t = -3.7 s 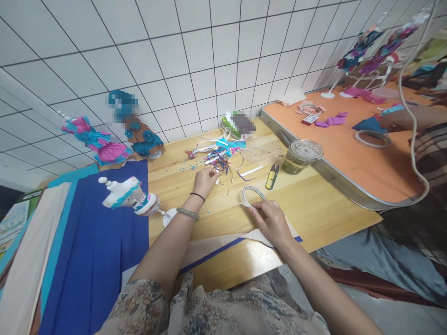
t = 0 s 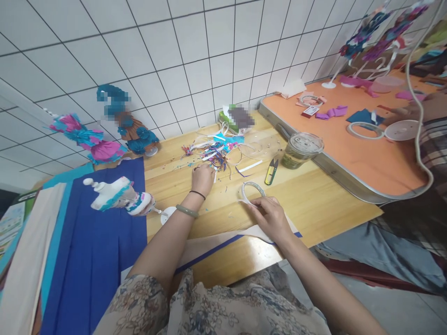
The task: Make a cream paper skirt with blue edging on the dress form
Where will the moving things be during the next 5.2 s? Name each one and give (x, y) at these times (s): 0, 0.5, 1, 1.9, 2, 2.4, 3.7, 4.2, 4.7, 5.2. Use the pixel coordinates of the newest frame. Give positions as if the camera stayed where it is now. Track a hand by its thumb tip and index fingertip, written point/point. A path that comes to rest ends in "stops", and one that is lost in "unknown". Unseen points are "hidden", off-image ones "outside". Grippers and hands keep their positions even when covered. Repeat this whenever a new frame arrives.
small white dress form with paper remnants: (126, 197) (126, 197) (126, 197) (126, 197) (126, 197) (126, 197) (126, 197) (139, 196) (133, 186) (142, 186)
roll of white double-sided tape: (253, 195) (252, 195) (253, 194) (253, 195) (254, 193) (259, 189) (183, 198) (176, 193) (175, 195) (176, 198)
left hand: (214, 172)/(216, 178) (213, 172)/(215, 170) (214, 172)/(219, 165) (210, 162)/(208, 159) (211, 161)/(211, 164) (226, 194)/(221, 210) (155, 239)/(155, 233) (156, 214)/(140, 203) (151, 203)/(147, 192) (156, 210)/(157, 197)
right hand: (248, 206)/(249, 207) (248, 207)/(249, 206) (248, 206)/(249, 206) (249, 206)/(249, 207) (249, 206)/(250, 206) (254, 204)/(256, 203) (183, 219)/(184, 220) (175, 212)/(179, 212) (173, 210)/(177, 208) (174, 210)/(177, 208)

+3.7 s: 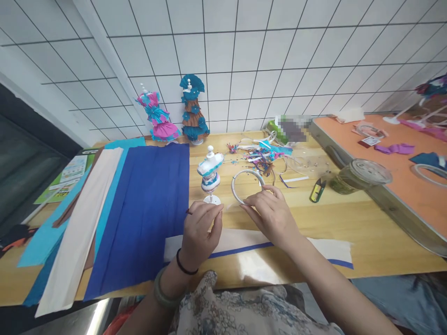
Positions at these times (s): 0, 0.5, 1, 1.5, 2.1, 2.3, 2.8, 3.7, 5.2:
small white dress form with paper remnants: (210, 172) (213, 173) (213, 162) (227, 164) (229, 164) (229, 164) (230, 164) (231, 166) (237, 166)
roll of white double-sided tape: (247, 186) (242, 180) (241, 181) (244, 185) (244, 186) (244, 187) (245, 186) (246, 188) (252, 198)
left hand: (219, 215)/(227, 208) (216, 194)/(203, 180) (218, 183)/(213, 172) (225, 189)/(225, 179) (226, 190)/(227, 179) (225, 189)/(227, 180) (226, 186)/(229, 183) (224, 187)/(224, 174) (227, 186)/(225, 172)
right hand: (245, 206)/(245, 207) (239, 196)/(240, 198) (238, 194)/(239, 194) (241, 194)/(243, 194) (241, 195)/(241, 195) (241, 195)/(241, 196) (241, 195)/(241, 196) (242, 196)/(241, 196) (245, 197)/(245, 201)

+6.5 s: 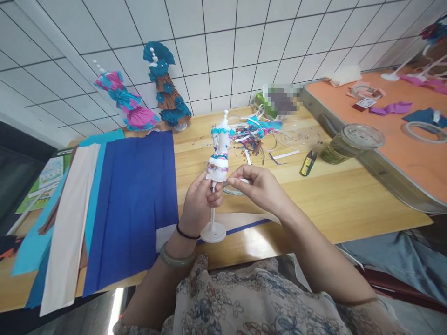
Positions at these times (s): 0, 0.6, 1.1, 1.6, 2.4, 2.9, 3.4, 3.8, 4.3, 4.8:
small white dress form with paper remnants: (221, 154) (227, 158) (226, 159) (225, 158) (229, 157) (233, 159) (246, 168) (251, 175) (260, 174) (259, 172)
roll of white double-sided tape: (236, 188) (240, 189) (241, 191) (238, 187) (245, 188) (247, 196) (250, 206) (250, 208) (249, 212) (251, 208)
left hand: (216, 176)/(217, 180) (217, 180)/(223, 185) (217, 178)/(222, 186) (214, 179)/(218, 184) (218, 180)/(223, 188) (221, 182)/(231, 187) (231, 187)/(238, 213) (234, 189)/(250, 203) (227, 187)/(243, 208) (234, 186)/(232, 190)
right hand: (229, 180)/(231, 184) (229, 183)/(227, 186) (231, 182)/(227, 185) (234, 182)/(233, 186) (236, 182)/(234, 186) (235, 185)/(236, 192) (243, 196)/(237, 195) (246, 202)/(235, 198) (252, 203)/(243, 200) (254, 199)/(246, 198)

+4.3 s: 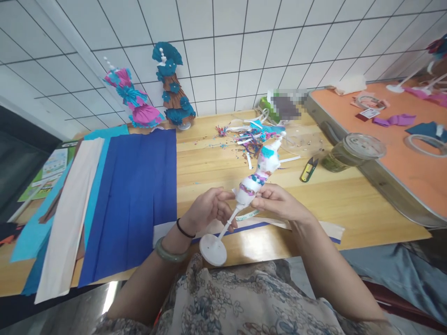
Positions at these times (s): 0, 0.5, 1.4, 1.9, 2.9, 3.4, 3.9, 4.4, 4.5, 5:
small white dress form with paper remnants: (259, 177) (259, 175) (259, 158) (252, 154) (239, 149) (238, 151) (235, 150) (230, 152) (231, 152) (233, 156)
roll of white double-sided tape: (247, 213) (248, 210) (252, 196) (244, 187) (250, 182) (253, 182) (257, 180) (254, 188) stops
left hand: (226, 188)/(240, 209) (233, 187)/(231, 191) (234, 190)/(233, 177) (229, 181)/(236, 177) (229, 177)/(225, 188) (229, 178)/(228, 188) (229, 180)/(232, 182) (227, 181)/(229, 186) stops
right hand: (250, 205)/(241, 202) (252, 201)/(245, 199) (248, 181)/(246, 182) (242, 180)/(239, 186) (241, 177)/(240, 178) (240, 178)/(240, 179) (244, 177)/(244, 179) (241, 183)/(242, 183) stops

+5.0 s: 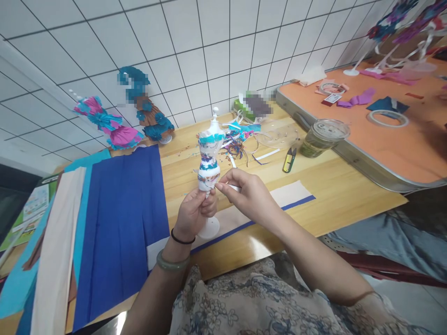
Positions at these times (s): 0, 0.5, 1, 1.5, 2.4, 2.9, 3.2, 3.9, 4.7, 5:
small white dress form with paper remnants: (209, 163) (227, 168) (232, 175) (225, 159) (216, 159) (206, 156) (206, 157) (205, 157) (208, 153) (207, 153)
roll of white double-sided tape: (233, 188) (233, 192) (232, 196) (229, 187) (225, 192) (212, 188) (209, 186) (209, 191) stops
black and yellow thread snips: (289, 160) (289, 160) (289, 160) (289, 160) (289, 160) (289, 160) (289, 160) (289, 160) (293, 150) (295, 157)
left hand: (209, 191)/(213, 195) (216, 195)/(224, 204) (209, 179)/(213, 185) (236, 210)/(239, 213) (211, 184)/(207, 170) (197, 179)/(193, 165) (201, 179)/(197, 165) (209, 183)/(205, 166) (210, 178)/(208, 163) (209, 178)/(207, 162)
right hand: (218, 185)/(220, 188) (228, 191)/(222, 193) (230, 197)/(229, 199) (224, 177)/(226, 180) (218, 184)/(212, 181) (217, 180)/(215, 177) (208, 194)/(209, 196) (209, 199)/(212, 204) (285, 161)/(293, 158) (300, 167)/(300, 163)

